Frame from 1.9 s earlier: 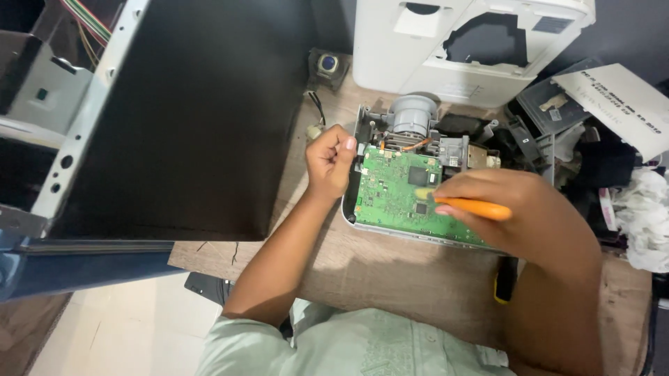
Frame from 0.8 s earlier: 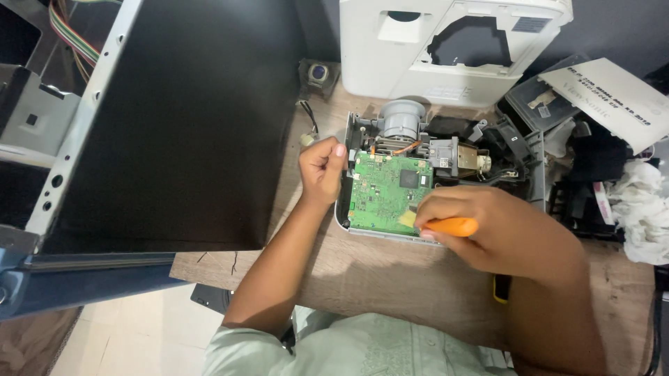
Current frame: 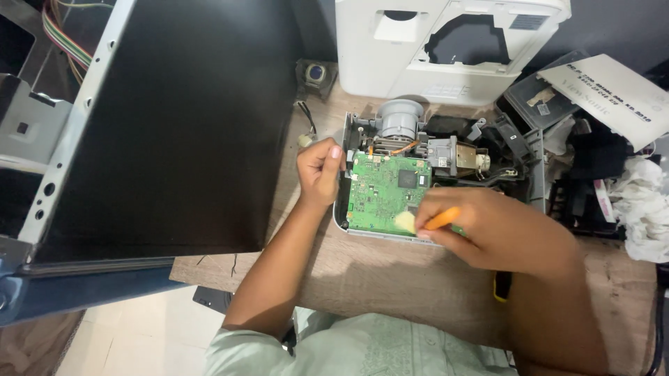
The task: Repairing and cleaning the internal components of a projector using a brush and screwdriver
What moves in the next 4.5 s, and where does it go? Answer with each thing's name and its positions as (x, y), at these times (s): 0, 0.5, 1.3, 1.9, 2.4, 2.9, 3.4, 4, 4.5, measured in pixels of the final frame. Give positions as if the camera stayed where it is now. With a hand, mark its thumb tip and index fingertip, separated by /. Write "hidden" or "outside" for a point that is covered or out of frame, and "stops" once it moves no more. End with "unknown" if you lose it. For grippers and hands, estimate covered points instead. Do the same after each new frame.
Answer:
orange-handled brush: (431, 220) (403, 191) (415, 170) (558, 225) (610, 241) (587, 240) (542, 347) (438, 306) (456, 294)
right hand: (425, 231)/(424, 239) (392, 200)/(384, 195) (400, 178)/(402, 177) (526, 225)/(522, 215) (579, 234)/(577, 229) (566, 232)/(559, 230) (517, 321)/(527, 312) (425, 299)/(414, 287) (441, 284)/(435, 270)

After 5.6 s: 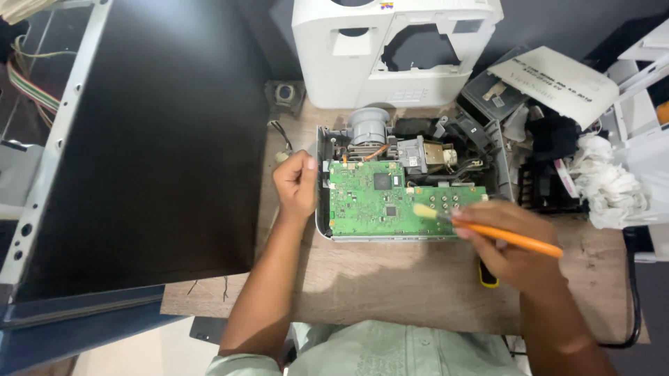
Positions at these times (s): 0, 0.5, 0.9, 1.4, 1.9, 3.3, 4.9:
orange-handled brush: (484, 230) (535, 237) (532, 237) (563, 252) (571, 254) (533, 219) (504, 239)
right hand: (460, 226)/(460, 215) (506, 227)/(507, 221) (504, 228)/(506, 219) (539, 233)/(548, 225) (553, 238)/(559, 234) (527, 235)/(527, 211) (533, 241)/(530, 223)

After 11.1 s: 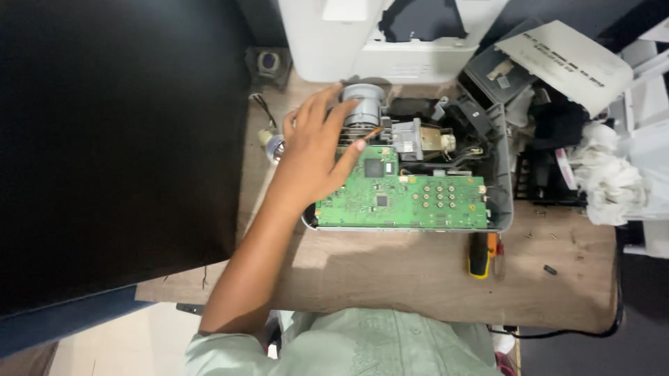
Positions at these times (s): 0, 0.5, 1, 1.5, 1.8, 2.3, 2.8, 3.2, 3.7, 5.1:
left hand: (360, 146)/(355, 103) (358, 141)/(352, 103) (354, 144)/(349, 107) (355, 144)/(351, 107) (354, 144)/(351, 109) (352, 145)/(351, 108) (350, 144)/(351, 108) (350, 146)/(351, 108) (339, 145)/(340, 97) (336, 144)/(343, 97)

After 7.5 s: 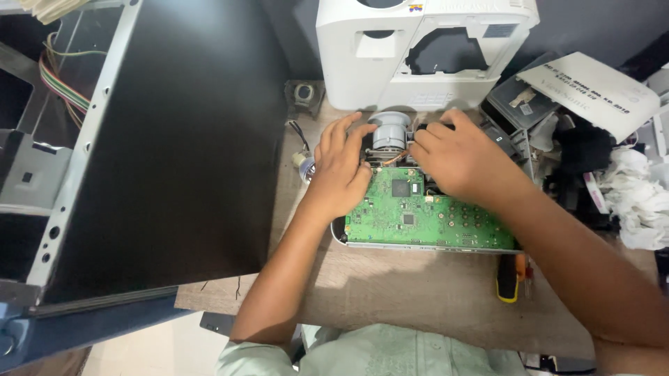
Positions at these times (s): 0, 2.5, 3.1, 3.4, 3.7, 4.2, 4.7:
black and yellow screwdriver: (507, 275) (660, 149) (542, 73) (520, 67) (506, 80) (527, 90) (486, 49)
left hand: (366, 169)/(375, 127) (395, 174)/(410, 158) (435, 166)/(446, 159) (434, 158)/(439, 152) (432, 157)/(438, 150) stops
right hand: (427, 158)/(421, 151) outside/(658, 123) (534, 83)/outside (505, 83)/outside (489, 89)/(575, 12) (501, 96)/(602, 31) (520, 4)/outside

